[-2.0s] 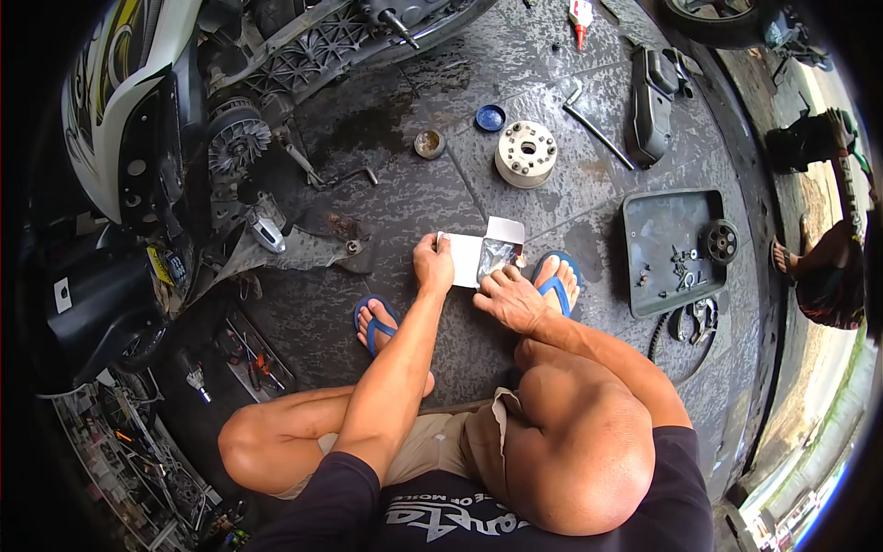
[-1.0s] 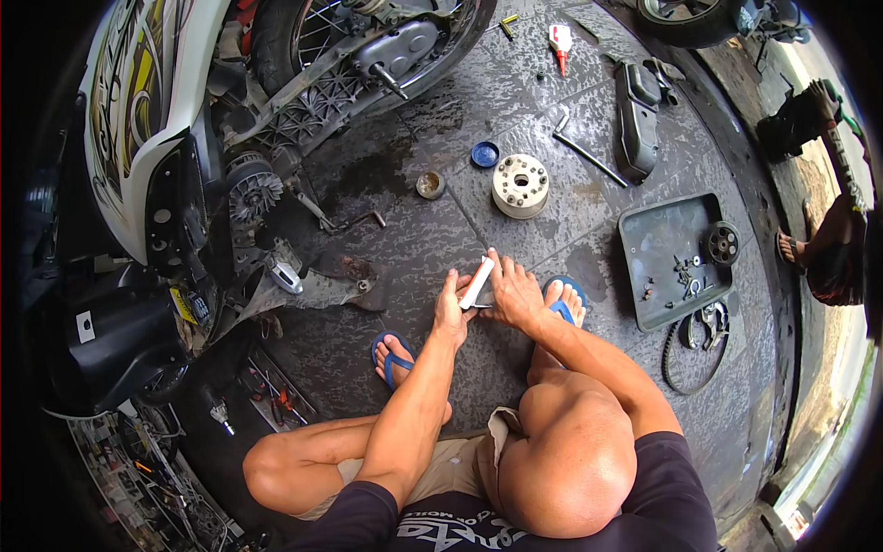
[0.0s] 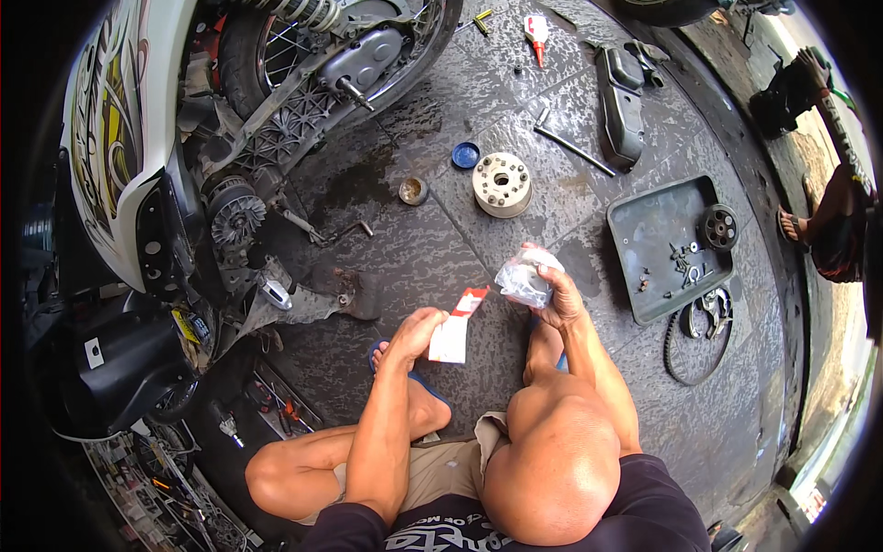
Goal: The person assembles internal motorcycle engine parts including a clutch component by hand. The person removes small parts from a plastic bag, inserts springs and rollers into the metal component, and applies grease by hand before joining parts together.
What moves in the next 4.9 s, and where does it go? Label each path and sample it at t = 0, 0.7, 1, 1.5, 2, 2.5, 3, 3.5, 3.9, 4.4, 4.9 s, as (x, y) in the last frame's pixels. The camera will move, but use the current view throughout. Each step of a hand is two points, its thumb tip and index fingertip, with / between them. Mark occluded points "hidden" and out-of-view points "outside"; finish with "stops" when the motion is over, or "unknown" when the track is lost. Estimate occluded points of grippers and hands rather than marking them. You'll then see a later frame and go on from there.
small white and red cardboard box: (450, 335) (471, 387) stops
clear plastic parts bag: (527, 277) (493, 275) (492, 263) (481, 256) (484, 254) (495, 246) (501, 216) (501, 214) (526, 211) (485, 260) (497, 248)
left hand: (446, 315)/(450, 317) (502, 297)/(495, 283) (488, 270)/(486, 289) (485, 269)/(484, 289) (468, 256)/(476, 273) (475, 260)/(471, 271) (503, 268)/(500, 293) (463, 269)/(462, 284) (505, 290)/(500, 301) (488, 305)/(485, 310) (453, 285)/(450, 290)
right hand: (542, 268)/(526, 245) (517, 260)/(494, 283) (519, 267)/(500, 298) (513, 284)/(523, 286) (518, 280)/(513, 272) (508, 269)/(507, 264) (516, 250)/(488, 264) (493, 257)/(470, 270) (506, 257)/(486, 262) (504, 276)/(502, 258) (505, 284)/(510, 253)

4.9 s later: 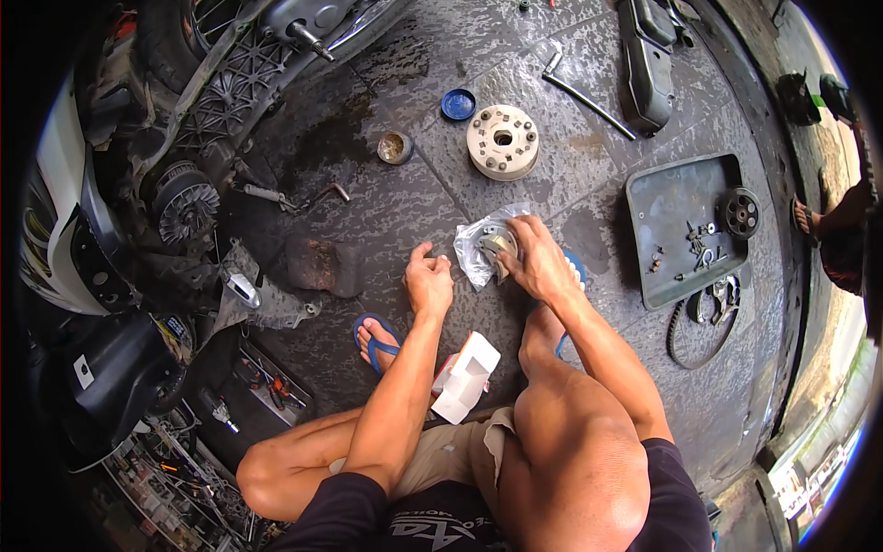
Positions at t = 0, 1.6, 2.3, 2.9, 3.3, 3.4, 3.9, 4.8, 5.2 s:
round metal clutch plate: (502, 138) (455, 209) (496, 219) (497, 225) (512, 225) (512, 226) (432, 196) (463, 201) (475, 200)
curved silver clutch shoe: hidden (526, 247) (543, 227) (538, 233) (549, 228) (549, 227) (483, 189) (517, 191) (532, 188)
small black rubber damper: hidden hidden hidden hidden hidden hidden (595, 219) (576, 226) (562, 231)
left hand: (445, 252)/(441, 257) (385, 179)/(455, 153) (429, 170)/(515, 165) (458, 177)/(522, 177) (473, 185)/(528, 176) (473, 185)/(528, 177) (387, 175)/(437, 144) (416, 177)/(466, 148) (426, 176)/(480, 144)
right hand: (505, 256)/(512, 219) (520, 250)/(522, 239) (554, 232)/(546, 229) (548, 235)/(549, 230) (546, 225)/(554, 235) (549, 226)/(557, 232) (593, 219)/(598, 212) (589, 234)/(581, 217) (561, 242)/(563, 220)

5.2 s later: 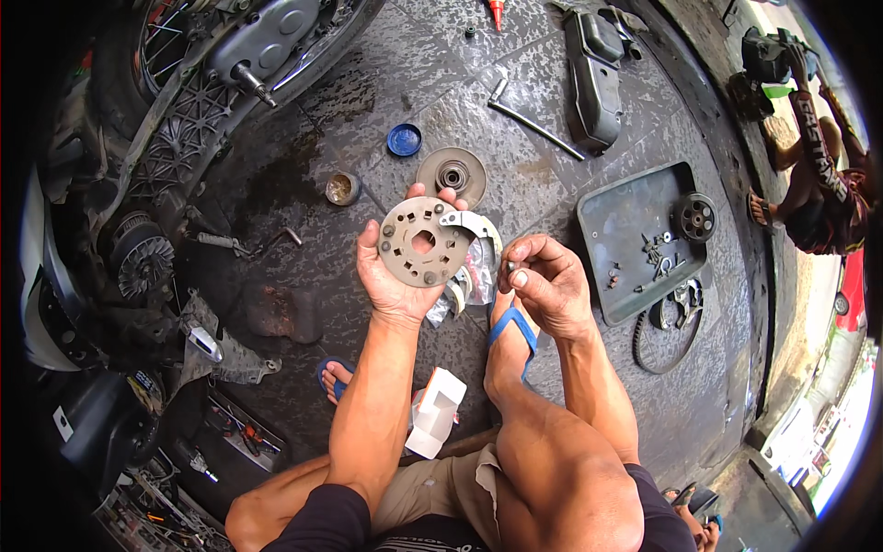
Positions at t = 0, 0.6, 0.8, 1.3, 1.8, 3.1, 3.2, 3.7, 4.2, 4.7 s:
round metal clutch plate: (422, 241) (449, 242) (452, 244) (441, 238) (472, 259) (389, 237) (389, 239) (424, 248) (437, 251) (447, 252)
curved silver clutch shoe: (479, 225) (508, 226) (510, 228) (489, 239) (509, 280) (396, 200) (395, 201) (435, 213) (452, 216) (460, 218)
curved silver clutch shoe: hidden hidden hidden hidden hidden (448, 267) (452, 270) (472, 249) (490, 266) (492, 263)
small black rubber damper: (512, 266) (473, 274) (473, 274) (464, 271) hidden hidden hidden hidden hidden hidden
left hand: (371, 222)/(424, 184) (397, 222)/(451, 184) (401, 223)/(457, 186) (392, 219)/(445, 179) (431, 219)/(487, 200) (331, 220)/(378, 179) (334, 221)/(378, 181) (372, 224)/(418, 187) (386, 230)/(429, 191) (398, 231)/(441, 194)
right hand: (512, 279)/(512, 255) (480, 284)/(484, 269) (479, 286)/(482, 272) (511, 259)/(515, 227) (491, 321)/(507, 201) (459, 292)/(460, 276) (466, 283)/(471, 267) (470, 261)/(478, 238) (490, 239)/(492, 233) (495, 238)/(493, 249)

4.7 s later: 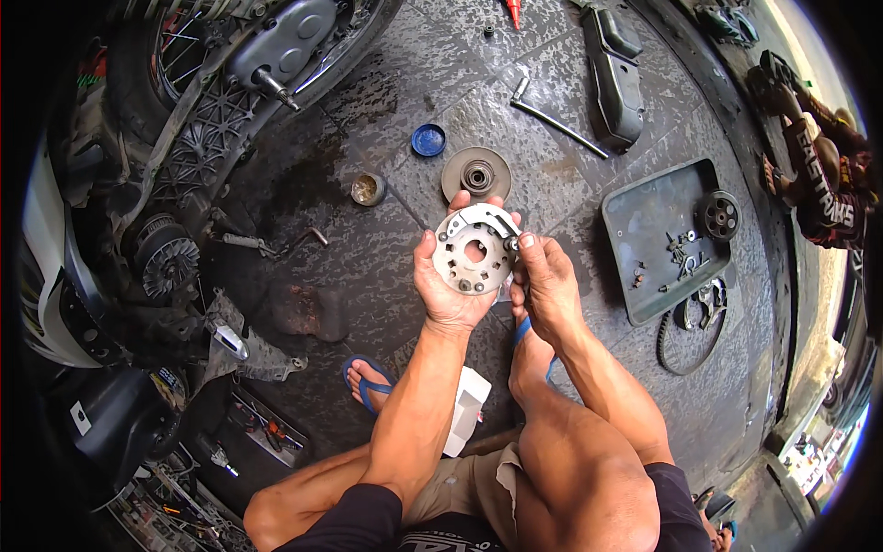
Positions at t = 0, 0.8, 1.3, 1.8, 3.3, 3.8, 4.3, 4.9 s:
round metal clutch plate: (475, 251) (480, 244) (481, 241) (497, 249) (443, 246) (461, 248) (474, 248) (483, 260)
curved silver clutch shoe: (487, 217) (495, 211) (493, 205) (506, 213) (414, 253) (430, 253) (444, 257) (456, 282)
curved silver clutch shoe: (519, 262) (530, 267) (517, 273) (521, 280) (450, 213) (473, 213) (486, 213) (486, 220)
curved silver clutch shoe: hidden hidden hidden hidden (494, 250) (508, 264) (516, 269) (513, 285)
left hand: (425, 230)/(468, 192) (432, 217)/(482, 187) (431, 214)/(484, 182) (446, 221)/(494, 190) (396, 237)/(426, 195) (421, 246)/(447, 192) (435, 246)/(472, 189) (439, 246)/(474, 201)
right hand: (522, 237)/(520, 248) (520, 244)/(519, 229) (513, 297)/(531, 243) (501, 311)/(536, 203) (490, 268)/(505, 256) (510, 250)/(512, 257) (499, 263)/(513, 272) (479, 317)/(526, 210)

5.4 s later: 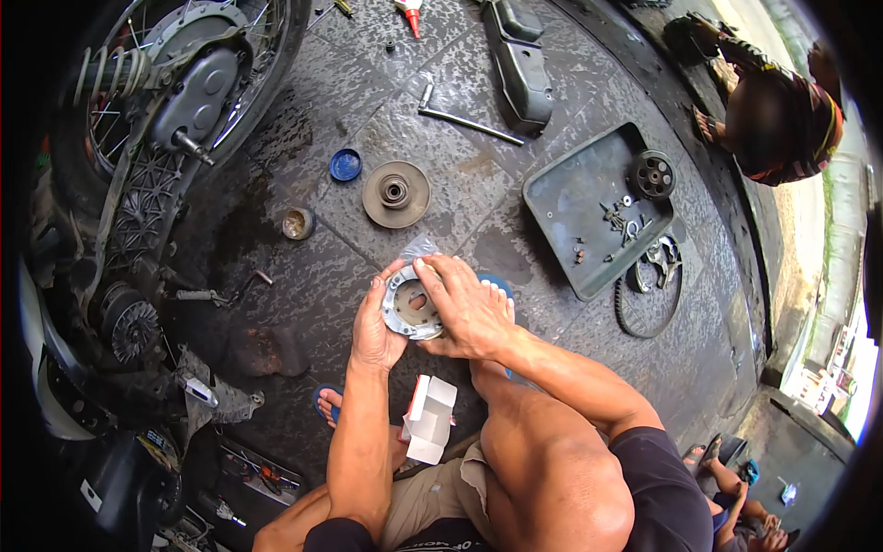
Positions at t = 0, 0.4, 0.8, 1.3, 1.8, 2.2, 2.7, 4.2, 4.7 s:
round metal clutch plate: (415, 302) (412, 299) (404, 282) (411, 276) stops
left hand: (377, 277)/(404, 261) (378, 281)/(394, 280) (355, 277)/(356, 278) (339, 278)/(352, 283) (339, 268)/(343, 272) (331, 268)/(338, 272) (392, 265)/(402, 269) (327, 426)/(323, 433) (323, 462)/(335, 475)
right hand: (429, 338)/(419, 263) (423, 332)/(417, 265) (414, 317)/(411, 255) (418, 301)/(424, 252) (581, 243)/(585, 234) (588, 253)/(593, 251) (569, 257)/(575, 254) (461, 134)/(475, 135) (365, 25)/(377, 26)

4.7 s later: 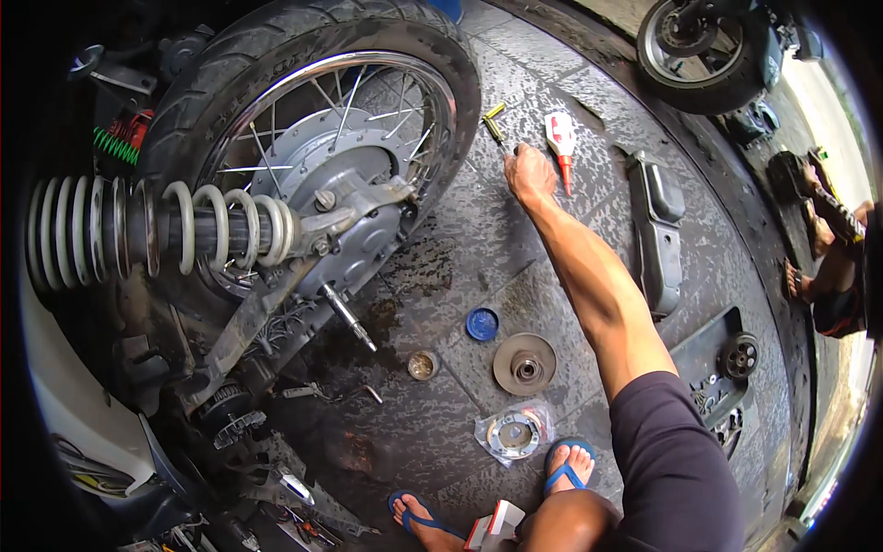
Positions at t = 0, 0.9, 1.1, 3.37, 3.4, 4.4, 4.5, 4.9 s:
small white and red cardboard box: (495, 529) (495, 529) (495, 529) (680, 490) (679, 491) (633, 548) stops
small metal clutch springs: hidden hidden hidden (491, 478) (491, 482) (515, 464) (523, 461) (536, 456)
yellow and black screwdriver: (494, 130) (615, 389) (642, 454) hidden hidden hidden hidden hidden
left hand: (378, 544)/outside (422, 502)/(418, 507) (475, 524)/(454, 495) (500, 451)/(518, 463) (499, 451)/(519, 463) (510, 452)/(519, 440) (505, 446)/(514, 438) (535, 449)/(534, 448)
right hand: (509, 159)/(519, 161) (628, 332)/(617, 342) (652, 414)/(641, 421) (680, 508)/(682, 505) (686, 505)/(688, 502) (516, 466)/(525, 459) (519, 460)/(527, 456) (536, 457)/(540, 448)

